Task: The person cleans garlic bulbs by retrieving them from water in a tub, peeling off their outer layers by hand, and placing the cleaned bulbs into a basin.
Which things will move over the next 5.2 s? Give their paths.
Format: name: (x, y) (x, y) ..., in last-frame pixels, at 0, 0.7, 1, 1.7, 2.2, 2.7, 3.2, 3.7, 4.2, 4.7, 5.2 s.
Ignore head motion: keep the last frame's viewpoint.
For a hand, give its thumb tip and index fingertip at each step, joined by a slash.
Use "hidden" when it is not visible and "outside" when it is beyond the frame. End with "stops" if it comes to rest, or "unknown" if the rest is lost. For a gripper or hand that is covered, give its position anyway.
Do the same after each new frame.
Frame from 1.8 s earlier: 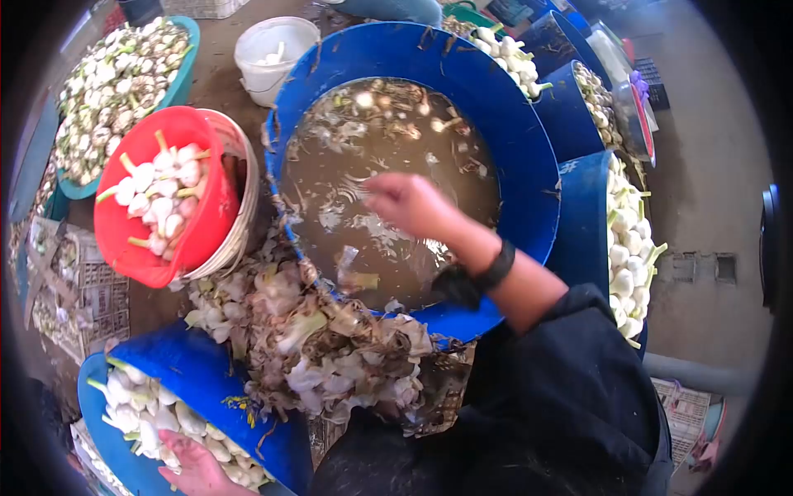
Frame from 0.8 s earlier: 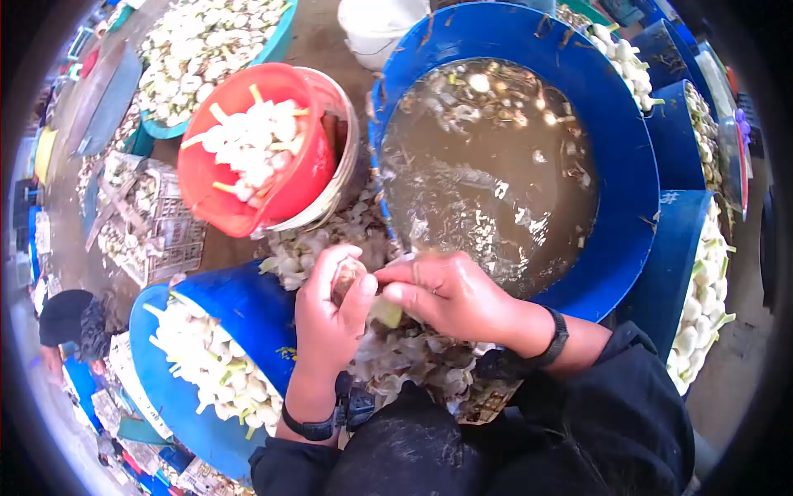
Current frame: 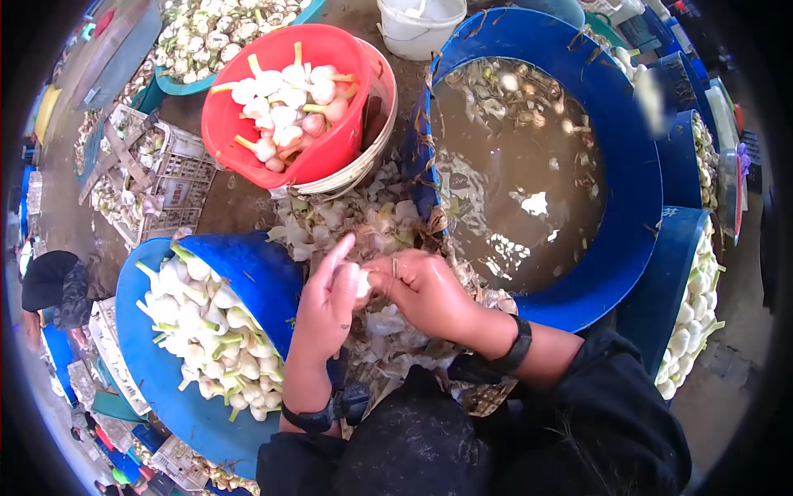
garlic bulb: (357, 284) (306, 257) (316, 263) (299, 279) hidden hidden hidden hidden hidden hidden hidden
garlic bulb: (569, 126) (569, 126) (569, 126) (569, 126) (584, 115) (547, 165) (542, 203) (523, 183) (196, 365) hidden hidden
left hand: (358, 277)/(353, 237) (300, 263)/(309, 253) (305, 276)/(297, 273) (263, 257)/(280, 249) (307, 89)/(308, 93) (572, 112)/(563, 148) (588, 169)/(556, 153) (562, 167)/(534, 142) (256, 363)/(257, 358) (498, 184)/(493, 193) (527, 228)/(522, 230)
right hand: (372, 275)/(366, 273) (417, 301)/(406, 300) (349, 278)/(362, 268) (332, 292)/(345, 282) (580, 123)/(582, 112) (583, 167)/(578, 171) (593, 182)/(584, 197) (602, 165)/(584, 170) (516, 247)/(490, 218) (585, 207)/(581, 204) (567, 228)/(566, 226)

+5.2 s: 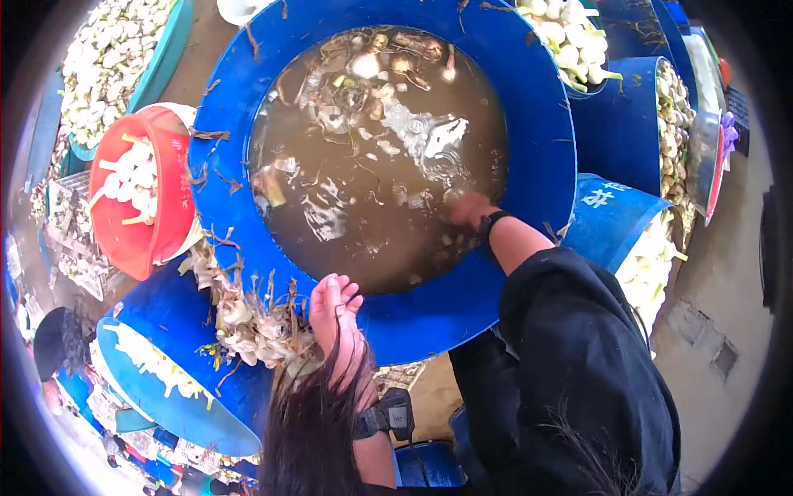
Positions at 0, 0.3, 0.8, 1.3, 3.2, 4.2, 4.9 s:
garlic bulb: hidden hidden (348, 288) (325, 325) hidden hidden hidden
left hand: (330, 277)/(333, 274) (334, 277)/(337, 273) (335, 277)/(340, 265) (301, 308)/(300, 291) (187, 402)/(185, 394) (319, 237)/(329, 244) (329, 258)/(329, 236)
right hand: (454, 217)/(457, 210) (435, 249)/(438, 240) (365, 298)/(340, 270) (340, 322)/(350, 323) (301, 293)/(289, 278) (343, 273)/(355, 273) (350, 245)/(351, 258)

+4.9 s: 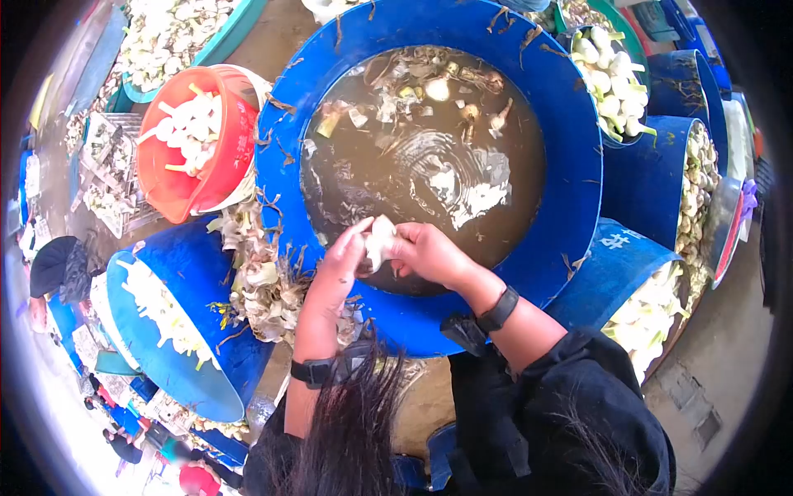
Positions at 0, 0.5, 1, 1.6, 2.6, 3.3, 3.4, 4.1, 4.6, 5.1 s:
garlic bulb: (377, 242) (347, 245) (255, 292) hidden hidden hidden hidden hidden hidden hidden
garlic bulb: (436, 89) (436, 89) (436, 89) (447, 143) (250, 316) (219, 317) (212, 320) (192, 331) (192, 326) (191, 321)
garlic bulb: (497, 122) (497, 122) (497, 122) (497, 122) (497, 122) (497, 122) (497, 122) (497, 122) (497, 122) (452, 151)
left hand: (372, 238)/(373, 220) (321, 242)/(336, 230) (224, 291)/(237, 271) (344, 213)/(341, 208) (252, 304)/(264, 303) (235, 321)/(229, 301) (217, 323)/(219, 307) (218, 339)/(208, 337) (214, 328)/(204, 336) (181, 328)/(191, 313)
right hand: (392, 232)/(389, 244) (412, 237)/(393, 228) (350, 300)/(341, 279) (453, 149)/(455, 152) (289, 333)/(291, 328) (247, 304)/(244, 300) (245, 319)/(238, 308) (221, 318)/(235, 317) (223, 309)/(232, 307) (242, 312)/(232, 291)

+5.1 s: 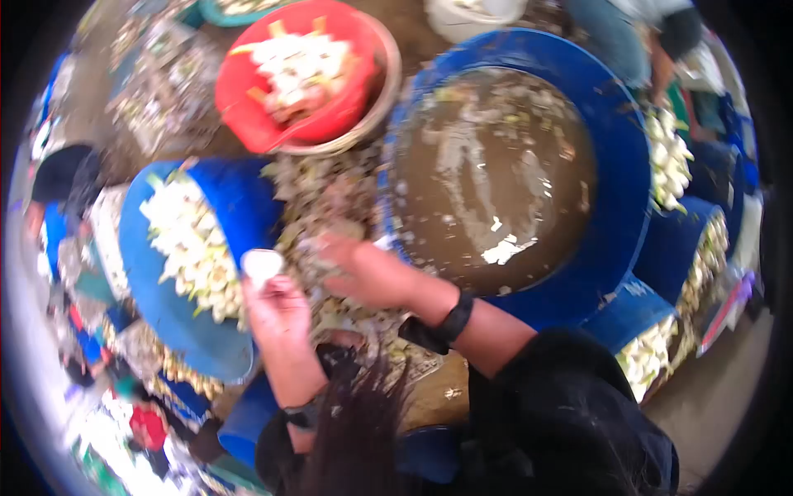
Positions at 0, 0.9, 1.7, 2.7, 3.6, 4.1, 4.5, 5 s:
garlic bulb: (556, 198) (473, 218) (455, 249) (444, 247) (392, 214) hidden hidden hidden
garlic bulb: (566, 150) (566, 150) (566, 150) (566, 150) (566, 150) (567, 164) (488, 230) (481, 241)
left hand: (236, 269)/(255, 254) (462, 212)/(462, 225) (460, 245)/(452, 233) (418, 243)/(413, 237) (321, 203)/(354, 195) (440, 192)/(452, 191) (457, 212)/(451, 211) (471, 213)/(454, 209)
right hand: (339, 268)/(331, 242) (488, 233)/(485, 223) (474, 253)/(472, 250) (468, 243)/(464, 236) (443, 243)/(439, 251) (557, 160)/(576, 152) (489, 236)/(497, 214) (480, 255)/(484, 255)

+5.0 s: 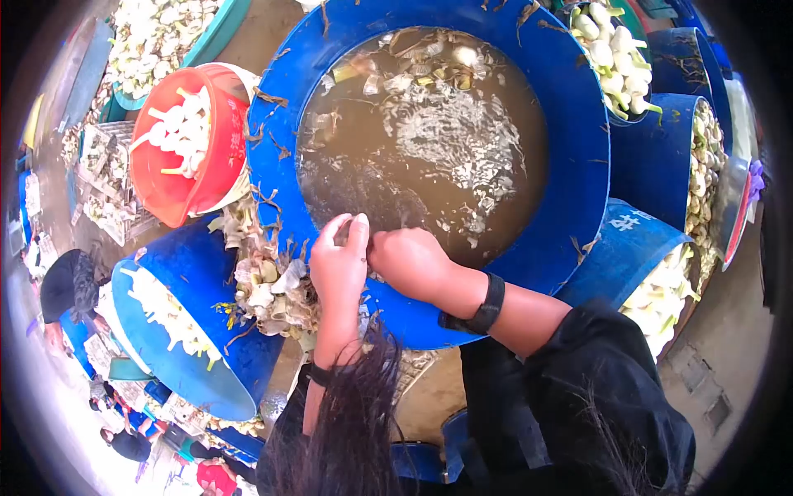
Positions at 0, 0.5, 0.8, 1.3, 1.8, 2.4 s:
garlic bulb: (368, 244) (367, 232) (363, 244) (329, 233) (208, 317) hidden
garlic bulb: (466, 56) (466, 56) (466, 56) (466, 56) (466, 56) (471, 75)
left hand: (354, 216)/(344, 215) (375, 222)/(371, 223) (368, 237)/(356, 213) (305, 234)/(321, 227) (198, 317)/(207, 299) (331, 191)/(337, 188)
right hand: (384, 255)/(391, 253) (383, 229)/(391, 233) (382, 232)/(385, 236) (456, 243)/(434, 222) (319, 299)/(307, 281) (460, 85)/(462, 91)

